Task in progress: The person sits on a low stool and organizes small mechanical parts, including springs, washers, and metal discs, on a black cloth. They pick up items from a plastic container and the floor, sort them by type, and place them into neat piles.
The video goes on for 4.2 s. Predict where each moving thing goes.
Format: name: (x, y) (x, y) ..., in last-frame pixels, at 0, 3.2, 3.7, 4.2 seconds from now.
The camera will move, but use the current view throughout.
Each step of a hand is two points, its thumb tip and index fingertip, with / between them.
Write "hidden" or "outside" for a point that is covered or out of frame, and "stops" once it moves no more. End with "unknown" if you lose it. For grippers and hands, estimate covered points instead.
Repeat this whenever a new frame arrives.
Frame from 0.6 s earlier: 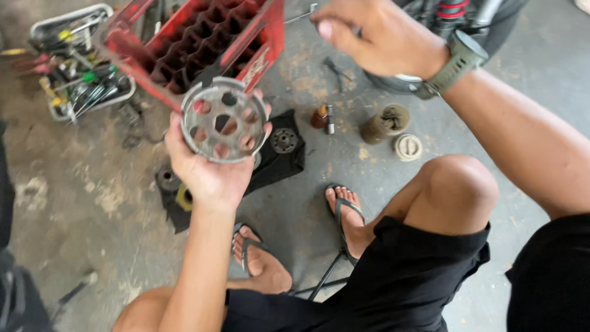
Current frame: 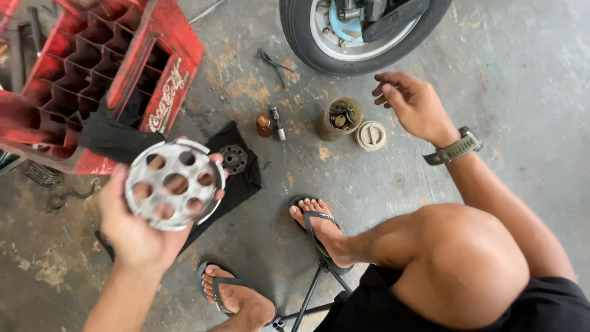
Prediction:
silver perforated clutch drum: (175, 184) hidden hidden (83, 243)
brownish plastic jar: (339, 119) (307, 125) (323, 118) (328, 114)
right hand: (385, 89)/(374, 81) (300, 158)/(318, 104) (330, 140)/(322, 103) (328, 135)/(311, 108)

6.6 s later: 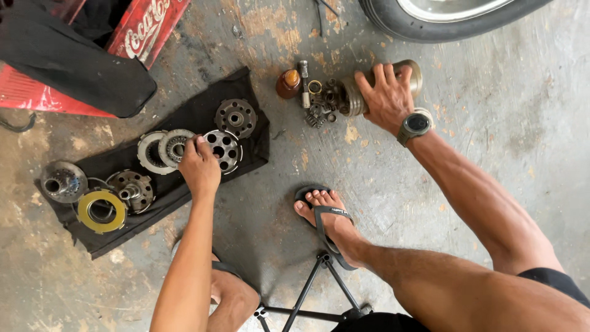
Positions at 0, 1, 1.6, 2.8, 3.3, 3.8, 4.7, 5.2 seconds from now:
silver perforated clutch drum: (220, 151) (225, 139) (239, 138) (294, 132) (308, 127) (318, 121) (293, 121) (290, 124)
brownish plastic jar: (381, 88) (411, 75) (419, 76) stops
left hand: (198, 140)/(203, 138) (190, 133)/(213, 122) (201, 131)/(225, 120) (266, 122)/(275, 114) (278, 111)/(294, 107) (289, 108)/(302, 97) (262, 111)/(278, 96) (256, 115)/(275, 99)
right hand: (360, 103)/(360, 69) (398, 103)/(395, 56) (367, 109)/(370, 60) (316, 118)/(317, 117) (321, 109)/(322, 111) (328, 102)/(329, 101) (354, 101)/(352, 90) (331, 107)/(336, 87)

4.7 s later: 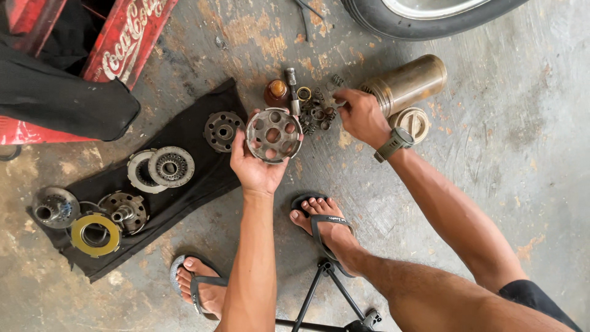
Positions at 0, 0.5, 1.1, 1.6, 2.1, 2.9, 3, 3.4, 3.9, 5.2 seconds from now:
silver perforated clutch drum: (274, 136) (271, 139) (271, 142) (275, 141) (286, 139) (294, 141) (297, 142) (304, 141) (306, 142) (263, 139)
left hand: (241, 128)/(257, 111) (236, 132)/(254, 115) (235, 135)/(253, 117) (239, 135)/(257, 117) (250, 130)/(267, 113) (262, 127)/(286, 109) (261, 127)/(285, 109) (269, 122)/(291, 109) (274, 125)/(294, 113) (231, 137)/(242, 115)
right hand: (340, 109)/(336, 97) (316, 116)/(319, 96) (319, 107)/(321, 103) (323, 108)/(327, 98) (312, 104)/(314, 102) (292, 123)/(306, 105) (295, 124)/(307, 98) (298, 126)/(299, 95) (301, 123)/(302, 95) (322, 125)/(323, 113)

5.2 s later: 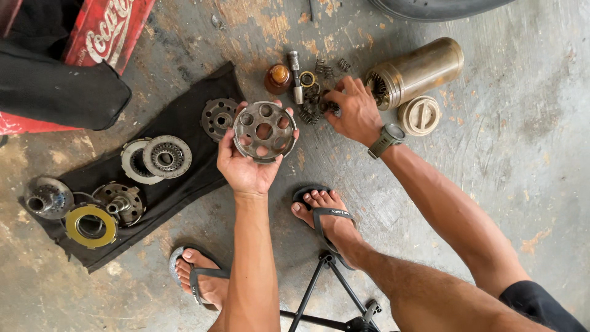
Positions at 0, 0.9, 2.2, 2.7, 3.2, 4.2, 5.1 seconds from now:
silver perforated clutch drum: (265, 132) (294, 130) (254, 138) (220, 163) (203, 169) (216, 164) (211, 169)
left hand: (230, 130)/(242, 105) (261, 122)/(275, 99) (216, 124)/(246, 119) (186, 155)/(207, 143) (170, 159)/(182, 162) (196, 150)/(203, 148) (183, 149)/(197, 150)
right hand: (327, 115)/(329, 102) (312, 117)/(317, 116) (274, 131)/(272, 126) (212, 150)/(222, 151) (223, 128)/(206, 125) (207, 157)/(193, 136) (193, 163)/(190, 155)

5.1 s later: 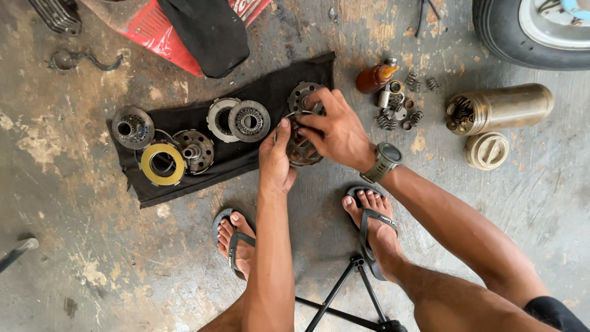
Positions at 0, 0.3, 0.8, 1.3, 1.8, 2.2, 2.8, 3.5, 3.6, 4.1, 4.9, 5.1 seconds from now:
silver perforated clutch drum: (304, 140) (299, 142) (248, 149) (245, 150) (250, 148) (267, 141) (342, 132) (307, 140) (290, 144) stops
small metal spring cup: hidden hidden hidden hidden hidden hidden hidden hidden hidden hidden (397, 127) (353, 124)
left hand: (289, 115)/(296, 120) (282, 119)/(291, 125) (222, 133)/(234, 139) (220, 138)/(231, 141) (225, 136)/(229, 138) (244, 127)/(246, 131) (327, 109)/(325, 112) (297, 125)/(292, 126) (278, 130)/(274, 132) (293, 125)/(268, 130) (376, 132)/(373, 131) (347, 126)/(343, 124)
right hand: (297, 129)/(298, 121) (300, 131)/(301, 126) (277, 93)/(281, 88) (279, 88)/(284, 82) (296, 74)/(283, 66) (297, 76)/(293, 71) (439, 93)/(437, 82) (414, 116)/(416, 105) (419, 114)/(420, 105) (423, 112)/(423, 104) (395, 135)/(394, 133) (356, 131)/(354, 133)

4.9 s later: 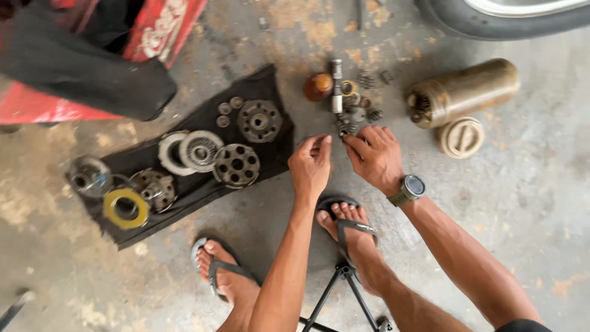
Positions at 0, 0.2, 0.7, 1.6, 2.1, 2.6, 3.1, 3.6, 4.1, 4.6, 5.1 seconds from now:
brownish plastic jar: (463, 92) (463, 92) (463, 92) (463, 92) (463, 92) (463, 92) (463, 92) (460, 94) (454, 98) (447, 100) (448, 97)
small metal spring cup: (343, 135) (295, 140) (228, 130) stops
flat silver washer: hidden hidden hidden hidden hidden hidden hidden hidden hidden (395, 117) (360, 113)
left hand: (328, 139)/(326, 137) (295, 139)/(292, 136) (225, 129)/(223, 127) (320, 139)/(319, 135) (335, 134)/(334, 130) (360, 115)/(352, 111) (399, 125)/(397, 122) (404, 124)/(422, 113) (407, 124)/(416, 120) (387, 117)/(391, 116) (354, 118)/(357, 113)
right hand: (346, 141)/(344, 139) (300, 146)/(298, 148) (313, 147)/(309, 142) (377, 132)/(376, 126) (378, 133)/(378, 125) (390, 136)/(391, 127) (451, 128)/(462, 86) (445, 125)/(436, 77) (435, 126)/(431, 84) (427, 129)/(426, 83) (412, 128)/(413, 82)

